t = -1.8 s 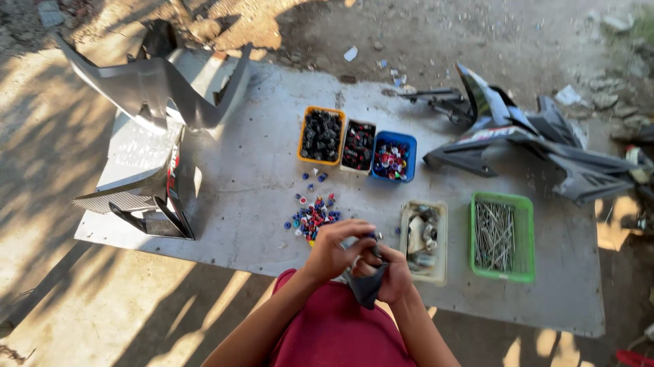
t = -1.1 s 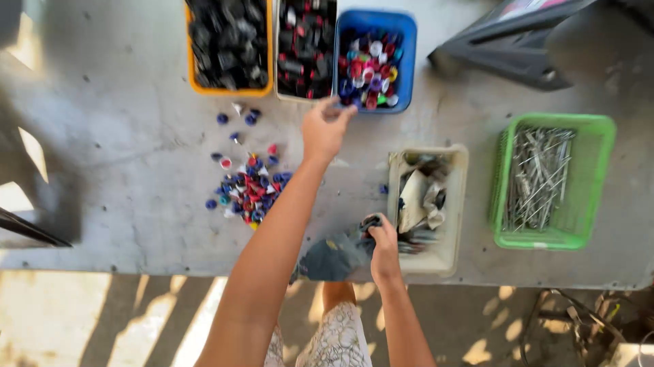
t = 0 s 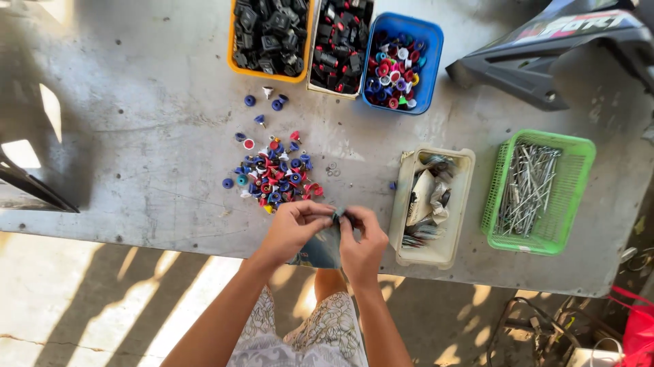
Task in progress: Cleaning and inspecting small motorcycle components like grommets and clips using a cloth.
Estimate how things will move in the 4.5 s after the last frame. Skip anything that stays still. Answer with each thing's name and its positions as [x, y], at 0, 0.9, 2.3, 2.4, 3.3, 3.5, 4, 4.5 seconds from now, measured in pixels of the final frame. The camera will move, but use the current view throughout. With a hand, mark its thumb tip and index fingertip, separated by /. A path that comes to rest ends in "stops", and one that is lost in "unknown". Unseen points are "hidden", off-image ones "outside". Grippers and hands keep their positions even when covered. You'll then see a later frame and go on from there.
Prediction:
blue-grey cloth rag: [323, 246] outside outside outside outside outside outside outside
small teal-capped bolt: [336, 215] [357, 351] outside outside outside outside outside outside
left hand: [331, 223]/[332, 213] outside outside outside outside outside outside outside
right hand: [343, 218]/[346, 211] [371, 347]/[367, 329] outside outside outside outside outside outside

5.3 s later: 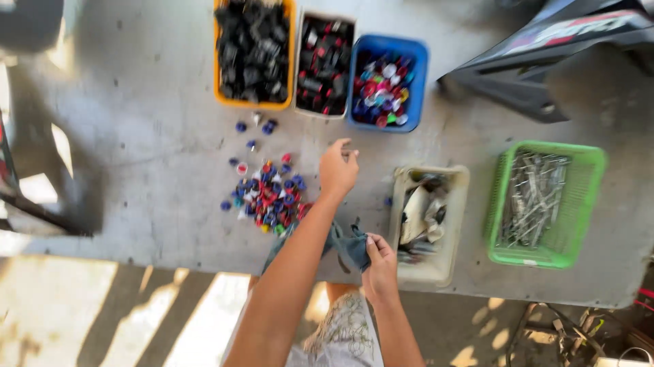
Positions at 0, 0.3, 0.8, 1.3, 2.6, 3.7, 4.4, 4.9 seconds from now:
blue-grey cloth rag: [341, 246] [327, 232] [323, 245] [326, 255] outside outside [370, 277] [348, 246]
small colored-cap bolt: hidden hidden hidden [307, 216] outside outside hidden hidden
left hand: [355, 154]/[352, 144] [312, 199]/[309, 184] [322, 212]/[323, 211] [312, 219]/[312, 219] outside outside [309, 249]/[306, 244] [311, 248]/[307, 244]
right hand: [371, 238]/[365, 237] [362, 239]/[357, 236] [341, 250]/[337, 244] [357, 272]/[356, 264] outside outside [423, 265]/[423, 257] [369, 265]/[369, 260]

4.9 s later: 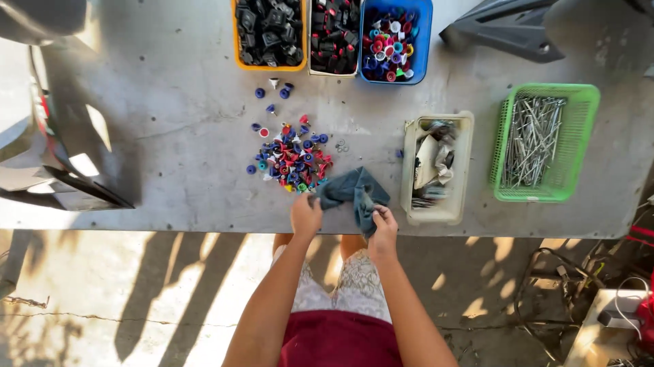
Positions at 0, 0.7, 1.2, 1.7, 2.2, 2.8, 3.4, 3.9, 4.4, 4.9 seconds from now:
blue-grey cloth rag: [355, 194] [358, 173] [353, 167] [341, 210] [365, 297] outside [258, 365] outside outside outside
small reddish-capped bolt: hidden [335, 173] [342, 183] [340, 221] [357, 285] [345, 344] [229, 331] [184, 353] hidden hidden
left hand: [318, 199]/[314, 197] [336, 178]/[332, 180] [338, 186]/[342, 177] [337, 219]/[339, 208] [351, 298]/[357, 281] [341, 335]/[349, 307] [204, 343]/[219, 335] outside/[180, 356] [305, 340]/[300, 306] outside
right hand: [376, 210]/[375, 205] [344, 177]/[341, 173] [347, 184]/[341, 186] [346, 234]/[344, 232] [390, 261]/[389, 253] outside [256, 340]/[243, 326] [198, 352]/[187, 339] outside outside

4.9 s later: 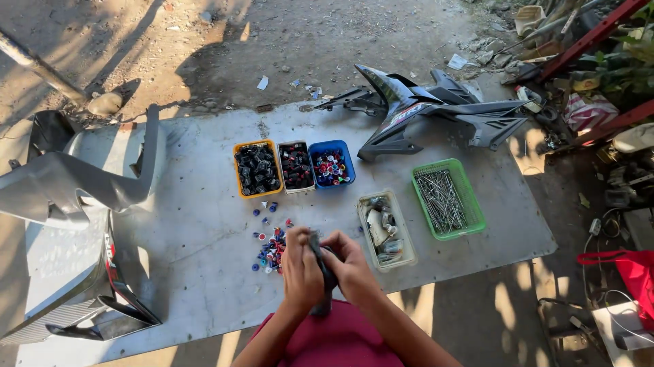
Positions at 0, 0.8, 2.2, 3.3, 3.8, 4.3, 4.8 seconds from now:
blue-grey cloth rag: [323, 277] [319, 273] [325, 255] [370, 241] [386, 243] [362, 254] [356, 235]
small red-capped bolt: hidden hidden hidden [359, 240] [356, 230] [353, 221] [351, 212]
left hand: [306, 250]/[309, 230] [304, 237]/[304, 237] [312, 241]/[306, 232] [355, 236]/[355, 248] [373, 227]/[373, 239] [345, 223]/[354, 229] [345, 204]/[352, 217]
right hand: [320, 254]/[321, 250] [327, 249]/[324, 248] [345, 244]/[344, 238] [372, 249]/[370, 243] [390, 234]/[391, 235] [361, 234]/[361, 232] [351, 220]/[350, 216]

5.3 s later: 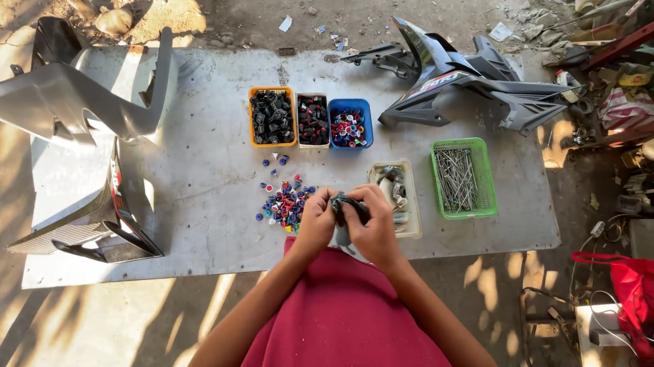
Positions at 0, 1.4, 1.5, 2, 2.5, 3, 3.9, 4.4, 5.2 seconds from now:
blue-grey cloth rag: [344, 217] [342, 241] [339, 235] [345, 231] [350, 234] [330, 201] [329, 212] [341, 220] [459, 254]
small red-capped bolt: [335, 205] [331, 239] [334, 237] [327, 191] [323, 163] [320, 144] hidden hidden hidden
small blue-capped bolt: hidden hidden hidden hidden hidden hidden hidden [326, 231] [434, 242]
left hand: [340, 193]/[342, 209] [326, 230]/[332, 219] [331, 229]/[334, 209] [337, 226]/[350, 212] [343, 209]/[350, 209] [325, 143]/[326, 140] [304, 212]/[303, 208] [327, 243]/[325, 224] [414, 245]/[419, 239]
right hand: [341, 203]/[343, 199] [345, 226]/[342, 219] [344, 222]/[342, 216] [353, 222]/[345, 218] [346, 221]/[346, 218] [344, 178]/[338, 191] [338, 194]/[331, 198] [341, 224]/[336, 216] [459, 252]/[457, 249]

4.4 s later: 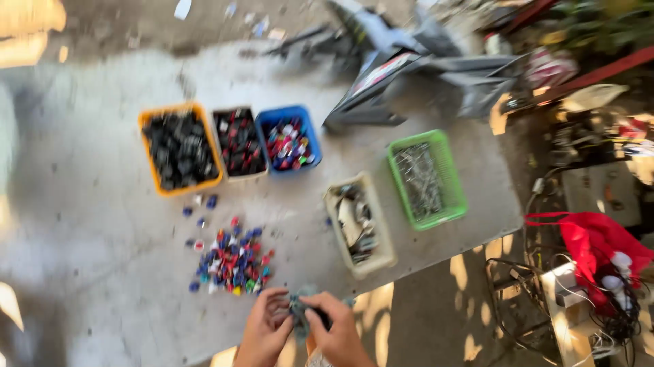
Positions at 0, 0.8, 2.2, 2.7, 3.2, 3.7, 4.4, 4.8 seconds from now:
blue-grey cloth rag: [310, 310] outside outside outside outside outside [302, 303] [280, 246]
small blue-capped bolt: [289, 304] [450, 345] outside outside outside outside [285, 247] hidden
left hand: [293, 321]/[286, 293] [416, 333]/[419, 317] outside outside outside outside [285, 261]/[279, 251] [268, 196]/[256, 179]
right hand: [310, 317]/[301, 304] outside outside outside outside outside [321, 251]/[317, 274] [315, 207]/[308, 205]

